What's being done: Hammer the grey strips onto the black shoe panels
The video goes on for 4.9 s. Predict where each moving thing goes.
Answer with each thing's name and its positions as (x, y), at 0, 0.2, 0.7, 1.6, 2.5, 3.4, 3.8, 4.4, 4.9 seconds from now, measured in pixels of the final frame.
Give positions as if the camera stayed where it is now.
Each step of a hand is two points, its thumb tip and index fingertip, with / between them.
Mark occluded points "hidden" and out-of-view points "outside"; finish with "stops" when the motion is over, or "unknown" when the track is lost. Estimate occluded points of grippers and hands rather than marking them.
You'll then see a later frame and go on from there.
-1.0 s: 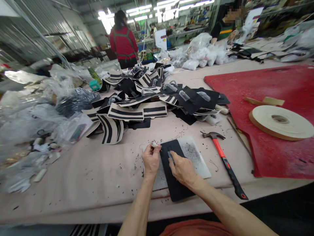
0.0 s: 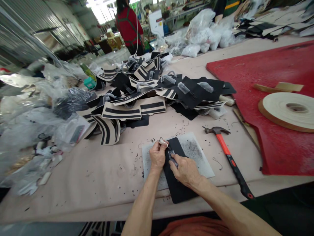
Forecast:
claw hammer with red and black handle: (229, 155) (229, 155) (229, 156) (209, 138) (228, 158) (228, 158) (228, 158) (228, 158) (229, 164)
small white-wrapped metal punch: (164, 143) (164, 142) (167, 144) (168, 145) (161, 144) (151, 151) (162, 143) (167, 145) (169, 146)
left hand: (165, 143)/(166, 142) (167, 143)/(167, 143) (170, 146)/(171, 144) (169, 147)/(172, 146) (168, 142)/(167, 145) (159, 148)/(158, 149) (166, 143)/(165, 141) (169, 146)/(171, 145) (170, 147)/(173, 145)
right hand: (171, 161)/(171, 155) (171, 162)/(171, 156) (224, 154)/(227, 153) (207, 140)/(208, 145) (182, 168)/(172, 166) (169, 161)/(171, 153) (166, 163)/(170, 157) (178, 164)/(179, 152) (218, 154)/(221, 159)

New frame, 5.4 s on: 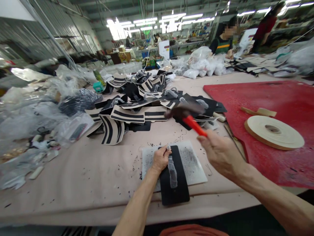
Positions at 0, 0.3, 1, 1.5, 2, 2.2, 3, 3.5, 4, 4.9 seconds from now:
claw hammer with red and black handle: (204, 134) (197, 159) (213, 158) stops
small white-wrapped metal punch: (168, 149) (169, 152) (164, 147) hidden hidden hidden (148, 154) (148, 155) (164, 147) (166, 147)
black panel with grey strip and striped back: (174, 175) (174, 175) (174, 176) (148, 150) hidden hidden hidden hidden hidden hidden
black panel with grey strip and striped back: (113, 130) (113, 130) (113, 130) (113, 130) (113, 130) (112, 131) (173, 163) (174, 168) (175, 175) (176, 174)
right hand: (198, 141)/(201, 146) (191, 157)/(196, 162) (172, 170)/(165, 169) (160, 141)/(155, 140) (119, 141)/(124, 143) (116, 139)/(121, 140) (177, 193)/(176, 197) (167, 166)/(167, 158) (167, 170)/(167, 165) (181, 166)/(181, 157)

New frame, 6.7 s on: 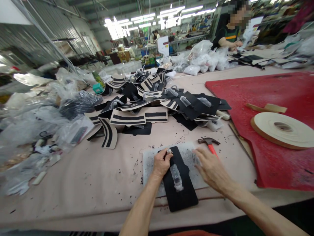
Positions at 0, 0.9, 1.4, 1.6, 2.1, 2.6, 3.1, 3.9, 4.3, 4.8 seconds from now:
claw hammer with red and black handle: (219, 161) (219, 161) (219, 161) (219, 161) (219, 161) (221, 167) (218, 152) (216, 160) (229, 164) (229, 164)
small white-wrapped metal punch: (168, 151) (147, 152) (165, 149) (166, 148) (167, 148) (169, 151) (171, 151) (171, 151) (170, 152) (153, 155)
black panel with grey strip and striped back: (178, 179) (181, 177) (179, 179) (179, 179) (180, 179) (179, 179) (179, 179) (179, 179) (179, 179) (175, 153)
left hand: (170, 154)/(172, 153) (151, 151)/(150, 152) (169, 149)/(169, 149) (169, 149)/(169, 149) (170, 150)/(170, 152) (172, 153)/(173, 152) (172, 154)/(174, 153) (172, 154)/(174, 154) (172, 154)/(173, 155) (158, 157)/(156, 160)
right hand: (198, 165)/(193, 156) (174, 164)/(177, 158) (175, 166)/(176, 165) (176, 168)/(177, 168) (176, 167)/(177, 168) (210, 164)/(213, 160) (209, 156)/(211, 162) (213, 162)/(217, 169) (183, 171)/(173, 162) (192, 141)/(186, 136)

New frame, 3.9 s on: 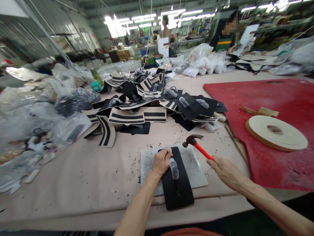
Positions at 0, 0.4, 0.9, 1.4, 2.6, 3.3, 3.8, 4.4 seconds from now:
claw hammer with red and black handle: (212, 160) (225, 164) (225, 164) (225, 164) (225, 164) (225, 164) (224, 164) (207, 161)
small white-wrapped metal punch: (169, 151) (168, 152) (151, 155) (152, 155) (154, 153) (171, 149) (174, 150) (174, 153)
black panel with grey strip and striped back: (176, 178) (176, 179) (173, 153) hidden hidden hidden hidden hidden
black panel with grey strip and striped back: (188, 106) (188, 106) (188, 106) (188, 106) (178, 177) (180, 177) stops
left hand: (170, 154)/(172, 154) (170, 153)/(171, 155) (156, 156)/(154, 159) (157, 155)/(156, 158) (159, 153)/(158, 154) (172, 150)/(173, 149) (175, 154)/(177, 153) (175, 153)/(177, 153)
right hand: (209, 162)/(213, 169) (180, 171)/(171, 161) (190, 141)/(185, 136) (160, 132)/(158, 124) (176, 165)/(174, 162) (174, 166)/(174, 162) (219, 163)/(222, 162) (202, 159)/(208, 165)

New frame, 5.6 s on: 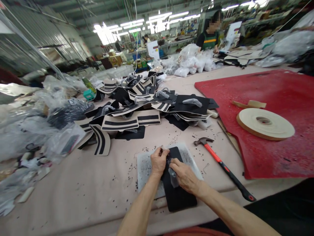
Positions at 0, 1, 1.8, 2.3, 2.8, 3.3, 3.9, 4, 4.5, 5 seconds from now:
claw hammer with red and black handle: (221, 163) (221, 163) (221, 163) (221, 163) (207, 157) (216, 126) (198, 159) (196, 162) (192, 153) (196, 158)
left hand: (167, 149)/(166, 152) (160, 150)/(160, 150) (164, 152)/(164, 153) (166, 155)/(167, 153) (166, 156)/(168, 154) (166, 156)/(169, 155) (166, 155)/(168, 154) (168, 156)/(168, 151) (167, 157)/(168, 155) (167, 157)/(169, 156)
right hand: (177, 171)/(170, 172) (168, 172)/(168, 166) (170, 171)/(168, 167) (203, 157)/(205, 152) (198, 151)/(200, 159) (198, 138)/(195, 143) (192, 158)/(195, 163) (190, 160)/(193, 165) (186, 153)/(188, 156) (191, 158)/(194, 161)

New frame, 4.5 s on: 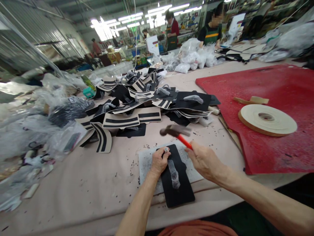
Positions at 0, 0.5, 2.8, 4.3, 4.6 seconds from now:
claw hammer with red and black handle: (194, 149) (198, 154) (216, 159) stops
small white-wrapped metal punch: (166, 150) (166, 151) hidden (157, 146) (157, 146)
black panel with grey strip and striped back: (193, 101) (193, 101) (188, 101) (170, 171) (171, 171)
right hand: (188, 149)/(189, 152) (192, 154)/(195, 157) (188, 101)/(189, 97) (163, 162)/(164, 157) (163, 163)/(165, 157)

